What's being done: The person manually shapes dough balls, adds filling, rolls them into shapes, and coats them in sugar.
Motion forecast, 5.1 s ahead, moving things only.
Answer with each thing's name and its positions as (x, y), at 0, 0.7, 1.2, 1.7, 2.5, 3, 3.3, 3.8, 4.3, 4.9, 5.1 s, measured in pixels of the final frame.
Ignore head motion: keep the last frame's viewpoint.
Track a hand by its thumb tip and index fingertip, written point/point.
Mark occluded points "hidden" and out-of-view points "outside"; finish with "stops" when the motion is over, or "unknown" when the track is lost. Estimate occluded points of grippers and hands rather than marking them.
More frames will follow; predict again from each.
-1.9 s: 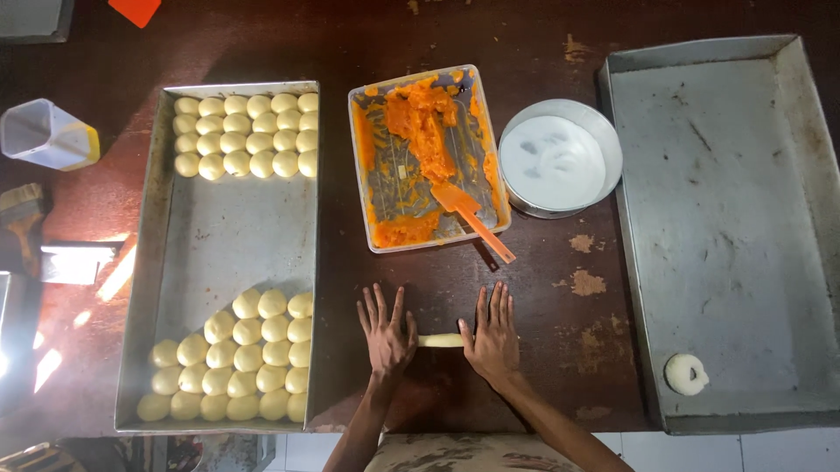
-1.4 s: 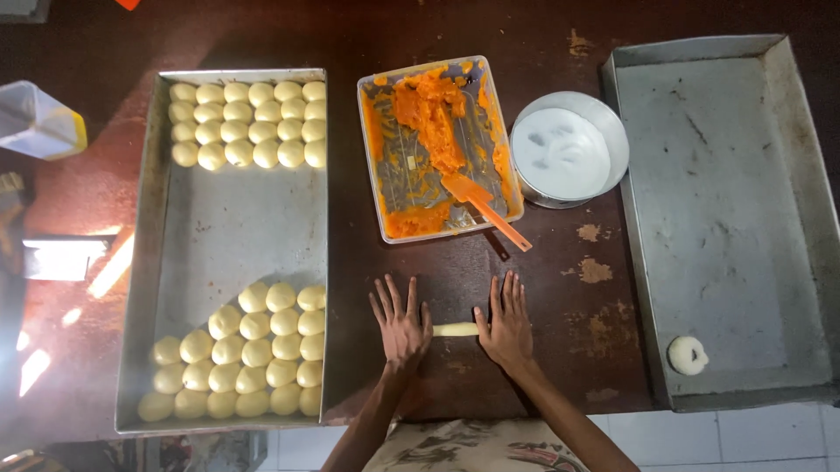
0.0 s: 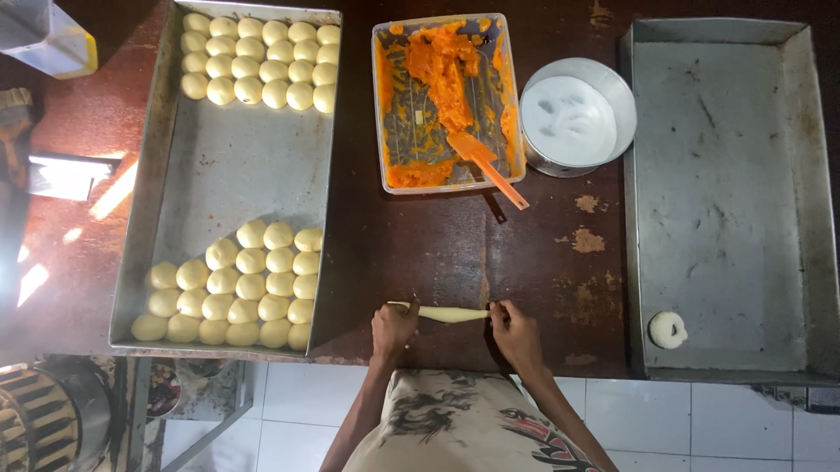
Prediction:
pale dough piece: (449, 313) (451, 230) (463, 236) (455, 259) (464, 254) (462, 257) (459, 259) (459, 268) (468, 226) (463, 245) (472, 248)
left hand: (417, 299)/(414, 324) (396, 224)/(405, 215) (453, 227)/(453, 195) (454, 254)/(457, 231) (461, 251)/(464, 234) (464, 251)/(467, 240) (463, 256)/(465, 244) (457, 252)/(460, 246) (431, 212)/(444, 208) (456, 224)/(464, 213) (476, 231)/(475, 217)
right hand: (492, 309)/(495, 307) (513, 232)/(514, 228) (485, 224)/(479, 210) (459, 255)/(457, 248) (477, 244)/(473, 237) (462, 268)/(464, 253) (464, 264)/(464, 251) (462, 268)/(462, 256) (466, 244)/(470, 229) (490, 264)/(485, 226) (493, 254)/(472, 241)

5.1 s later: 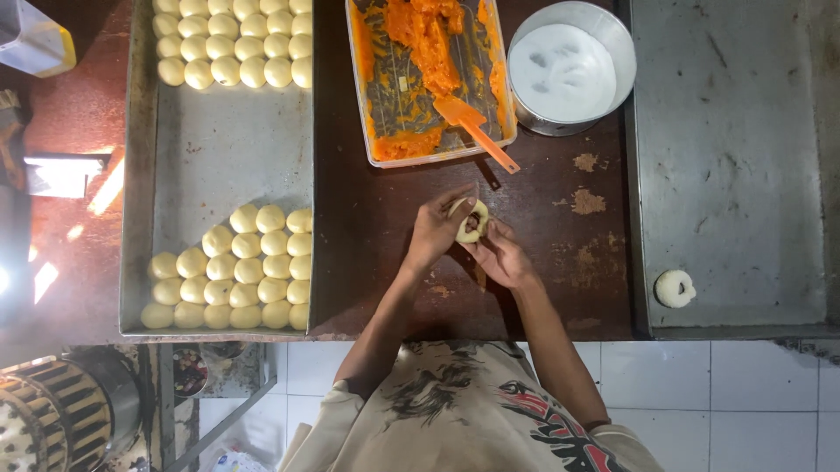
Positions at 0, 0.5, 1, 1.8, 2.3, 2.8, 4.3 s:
pale dough piece: (469, 220) (479, 226) (564, 153) (579, 70) (585, 86) (579, 86) (665, 228)
left hand: (471, 203)/(471, 187) (482, 222)/(482, 192) (437, 231)/(426, 213) stops
right hand: (491, 225)/(469, 213) (492, 235)/(480, 222) (582, 151)/(567, 146) (580, 83)/(590, 54) (547, 107)/(563, 80) (537, 129)/(560, 91) (694, 192)/(659, 220)

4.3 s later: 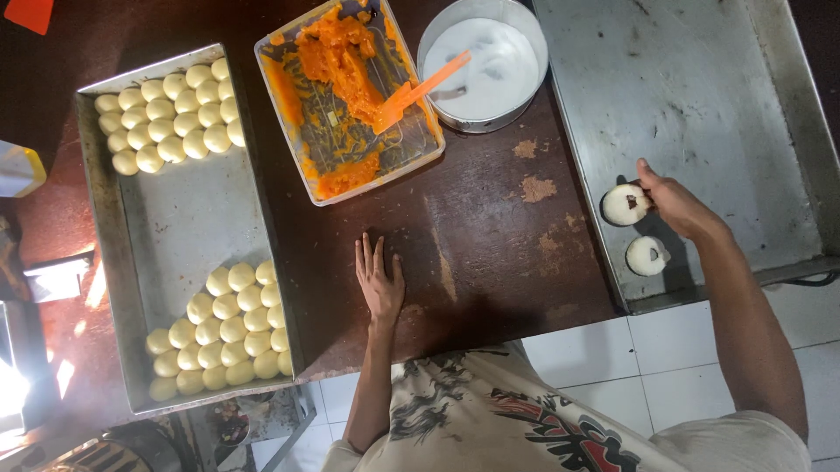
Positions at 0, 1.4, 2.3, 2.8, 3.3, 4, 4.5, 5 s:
right hand: (644, 163)/(622, 194) (614, 189)/(641, 170) (397, 252)/(399, 197) (292, 279)/(269, 243) (274, 291)/(267, 261) (281, 276)/(279, 254) (283, 282)/(273, 259) (259, 278)/(263, 266)

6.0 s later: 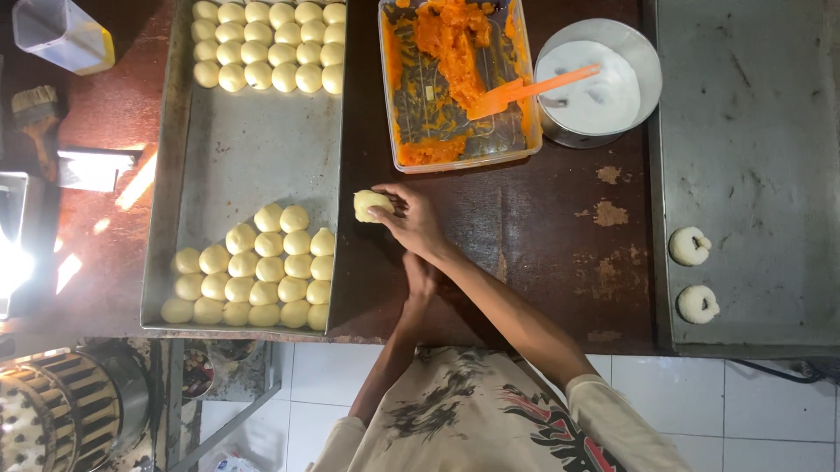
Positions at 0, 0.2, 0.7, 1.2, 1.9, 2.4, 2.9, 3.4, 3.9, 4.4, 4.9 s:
pale dough piece: (371, 206) (394, 218) (423, 242) (449, 253) (460, 243) (449, 240) (462, 247) stops
left hand: (426, 244)/(427, 229) (376, 227)/(391, 216) (390, 221)/(416, 244) (431, 220)/(431, 248) (396, 216)/(397, 216) (407, 228)/(407, 225) (466, 264)/(453, 230) (469, 292)/(455, 239) (457, 286)/(445, 240) (454, 282)/(439, 239) (455, 279)/(438, 238)
right hand: (369, 212)/(372, 189) (394, 225)/(396, 205) (422, 256)/(422, 232) (451, 255)/(447, 236) (478, 239)/(467, 239) (477, 262)/(453, 242) (485, 278)/(459, 257) (495, 285)/(468, 260) (528, 182)/(514, 154) (545, 101)/(539, 70) (549, 102)/(539, 89)

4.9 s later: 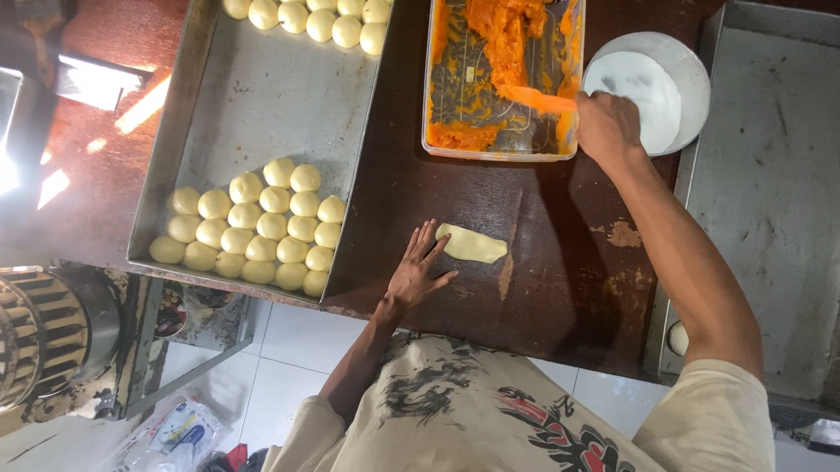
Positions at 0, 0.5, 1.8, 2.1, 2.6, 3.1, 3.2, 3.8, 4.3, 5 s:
orange plastic spatula: (562, 105) (507, 119) (487, 142) (499, 190) (494, 262) (482, 274) (483, 274) (497, 282) (513, 286) (551, 221)
left hand: (457, 277)/(449, 233) (456, 274)/(448, 232) (453, 272)/(446, 234) (449, 268)/(439, 230) (445, 266)/(439, 235) (431, 262)/(435, 236) stops
right hand: (588, 119)/(581, 103) (527, 121)/(524, 123) (517, 157)/(507, 144) (535, 210)/(522, 194) (519, 297)/(515, 282) (499, 315)/(495, 289) (501, 318)/(498, 289) (514, 329)/(512, 300) (525, 332)/(523, 300) (553, 267)/(559, 244)

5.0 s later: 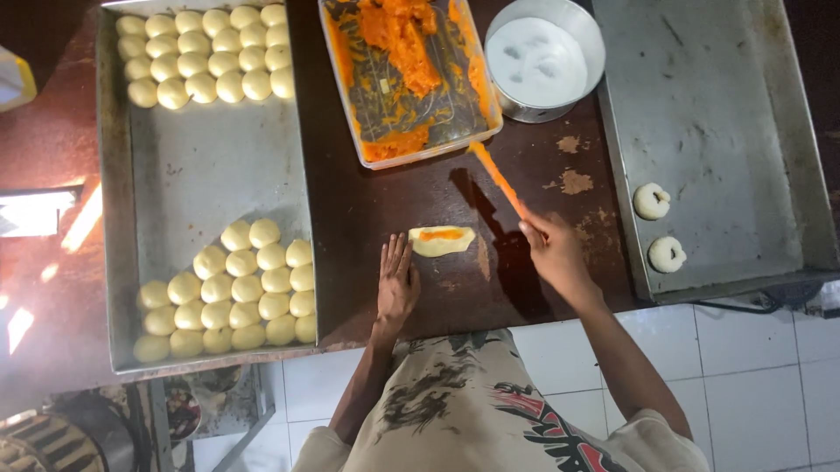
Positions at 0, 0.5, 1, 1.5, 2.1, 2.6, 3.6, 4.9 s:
orange plastic spatula: (504, 187) (475, 123) (483, 120) stops
left hand: (409, 266)/(409, 239) (408, 265)/(409, 239) (406, 261)/(407, 237) (412, 236)/(417, 222) (420, 233)/(422, 226) (418, 222)/(417, 220) (427, 214)/(423, 213) (414, 269)/(426, 236)
right hand: (522, 228)/(519, 206) (493, 153)/(499, 121) (468, 189)/(450, 169) (464, 242)/(456, 227) (455, 231)/(452, 226) (456, 212)/(455, 215) (448, 225)/(448, 221) (472, 260)/(456, 231)

